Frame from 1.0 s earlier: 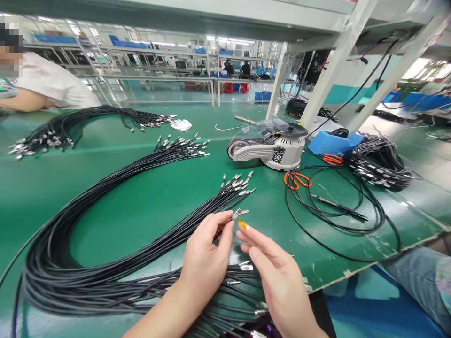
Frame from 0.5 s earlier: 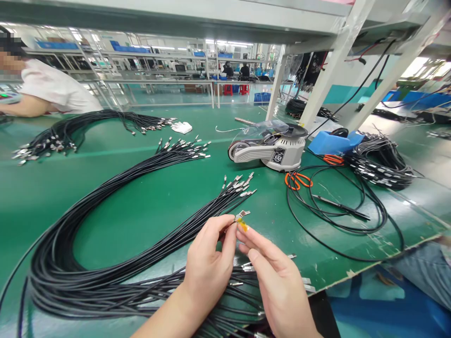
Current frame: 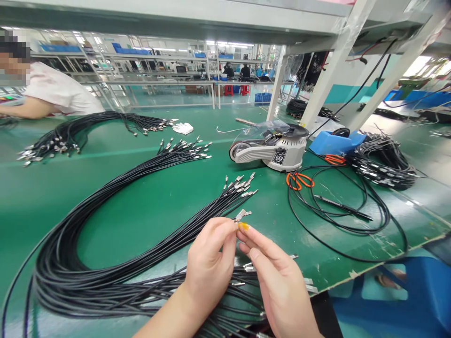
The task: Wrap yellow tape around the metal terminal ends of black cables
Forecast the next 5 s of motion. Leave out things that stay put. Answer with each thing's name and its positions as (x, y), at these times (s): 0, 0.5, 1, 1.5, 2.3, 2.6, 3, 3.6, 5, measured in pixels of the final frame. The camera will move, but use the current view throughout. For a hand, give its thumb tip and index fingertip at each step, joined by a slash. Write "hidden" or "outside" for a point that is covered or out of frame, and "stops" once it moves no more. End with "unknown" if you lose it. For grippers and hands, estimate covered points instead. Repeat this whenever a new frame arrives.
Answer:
black cable with metal terminals: (237, 220) (236, 220) (237, 218) (237, 214) (235, 217) (236, 217) (238, 219) (239, 221) (256, 248)
piece of yellow tape: (243, 225) (244, 222) (242, 224) (242, 223) (239, 220) (238, 220) (240, 222) (239, 223) (254, 250)
left hand: (233, 233)/(244, 232) (231, 232)/(243, 232) (230, 232)/(244, 230) (231, 231)/(242, 218) (231, 228)/(237, 224) (233, 228)/(236, 226) (234, 226)/(235, 231) (240, 224)/(238, 238) (253, 254)/(249, 267)
right hand: (252, 248)/(245, 229) (252, 247)/(245, 228) (250, 247)/(242, 229) (249, 246)/(242, 227) (261, 225)/(249, 222) (240, 223)/(241, 232) (244, 226)/(242, 230) (243, 226)/(242, 232) (262, 249)/(253, 243)

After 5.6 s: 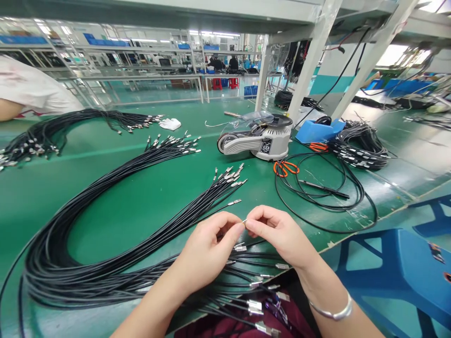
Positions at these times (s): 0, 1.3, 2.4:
black cable with metal terminals: (244, 223) (250, 242) (253, 248)
piece of yellow tape: (245, 223) (253, 239) (255, 247)
left hand: (244, 227)/(245, 233) (253, 244)/(249, 258) (253, 251)/(252, 265)
right hand: (247, 223)/(250, 230) (259, 237)/(265, 244) (260, 245)/(262, 252)

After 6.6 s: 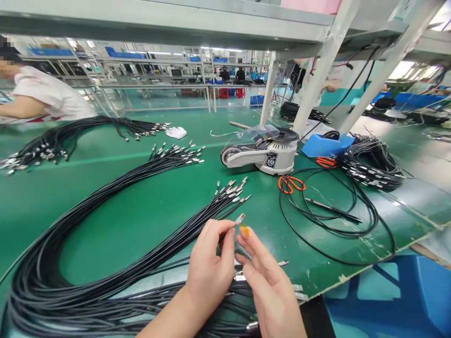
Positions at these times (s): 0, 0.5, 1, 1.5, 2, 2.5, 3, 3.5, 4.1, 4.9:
piece of yellow tape: (245, 231) (242, 229) (242, 228) (242, 227) (242, 226) (240, 227) (241, 229) (237, 224) (234, 226) (235, 227)
left hand: (231, 234)/(236, 231) (231, 237)/(245, 236) (230, 237)/(244, 230) (230, 238)/(243, 225) (231, 234)/(239, 224) (231, 234)/(237, 227) (232, 233)/(236, 231) (230, 231)/(233, 235) (232, 228)/(232, 240) (233, 231)/(233, 246)
right hand: (250, 263)/(248, 235) (243, 262)/(244, 232) (242, 259)/(242, 231) (242, 258)/(243, 230) (243, 259)/(243, 231) (241, 233)/(243, 234) (245, 233)/(242, 237) (242, 233)/(240, 237) stops

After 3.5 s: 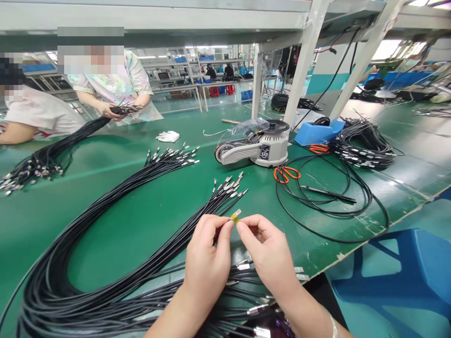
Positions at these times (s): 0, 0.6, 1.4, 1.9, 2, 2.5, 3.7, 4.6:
black cable with metal terminals: (234, 217) (232, 219) (232, 220) (238, 250) (242, 246) (259, 242) (266, 260) (269, 263)
piece of yellow tape: (235, 218) (232, 219) (232, 220) (238, 250) (242, 246) (260, 242) (270, 258) (271, 263)
left hand: (228, 225)/(232, 228) (230, 221)/(231, 233) (230, 224)/(231, 238) (238, 252)/(230, 270) (243, 248)/(238, 266) (259, 246)/(261, 263) (269, 265)/(266, 274) (268, 264)/(266, 275)
right hand: (239, 225)/(238, 229) (238, 223)/(235, 230) (238, 223)/(236, 231) (244, 247)/(239, 248) (249, 243)/(242, 241) (264, 243)/(264, 248) (275, 258)/(279, 265) (277, 264)/(280, 272)

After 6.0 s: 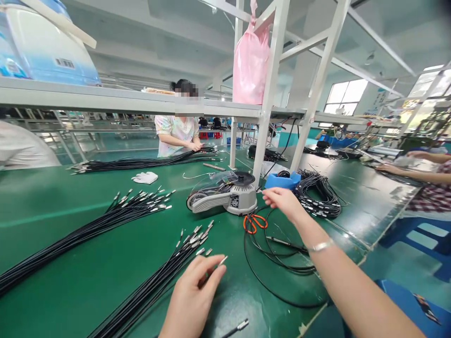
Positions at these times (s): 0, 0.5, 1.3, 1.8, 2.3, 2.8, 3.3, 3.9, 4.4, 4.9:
black cable with metal terminals: (222, 262) (220, 263) (217, 265) (212, 262) (212, 261) (219, 266) stops
piece of yellow tape: hidden hidden (227, 277) (235, 260) (241, 244) (223, 272) (224, 273) (226, 274) (225, 273) (222, 271)
right hand: (263, 192)/(261, 196) (249, 166)/(249, 168) (238, 313)/(234, 284) (254, 185)/(248, 162) (246, 265)/(244, 235) (225, 322)/(227, 278) (225, 326)/(228, 280) (228, 324)/(228, 280) (227, 319)/(227, 278) (239, 292)/(233, 283)

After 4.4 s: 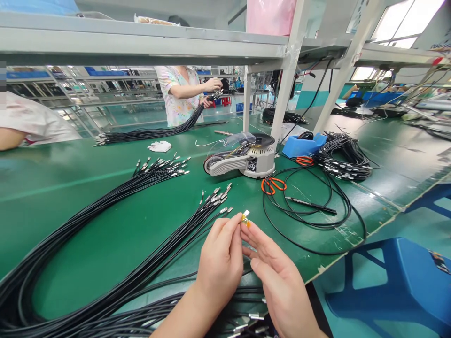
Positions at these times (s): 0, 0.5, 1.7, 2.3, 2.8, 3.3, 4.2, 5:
black cable with metal terminals: (244, 217) (243, 219) (244, 224) (245, 232) (256, 231) (262, 235) (273, 254) (269, 265)
piece of yellow tape: (247, 223) (244, 221) (244, 225) (245, 233) (256, 231) (262, 235) (274, 254) (275, 262)
left hand: (237, 232)/(245, 217) (238, 230)/(243, 220) (245, 230)/(243, 242) (246, 242)/(240, 264) (250, 241)/(257, 239) (253, 245)/(266, 233) (273, 254)/(277, 266) (268, 270)/(267, 275)
right hand: (252, 257)/(250, 227) (263, 238)/(255, 231) (249, 230)/(248, 237) (248, 235)/(248, 237) (267, 226)/(263, 230) (263, 232)/(270, 243) (276, 256)/(276, 259) (281, 259)/(283, 265)

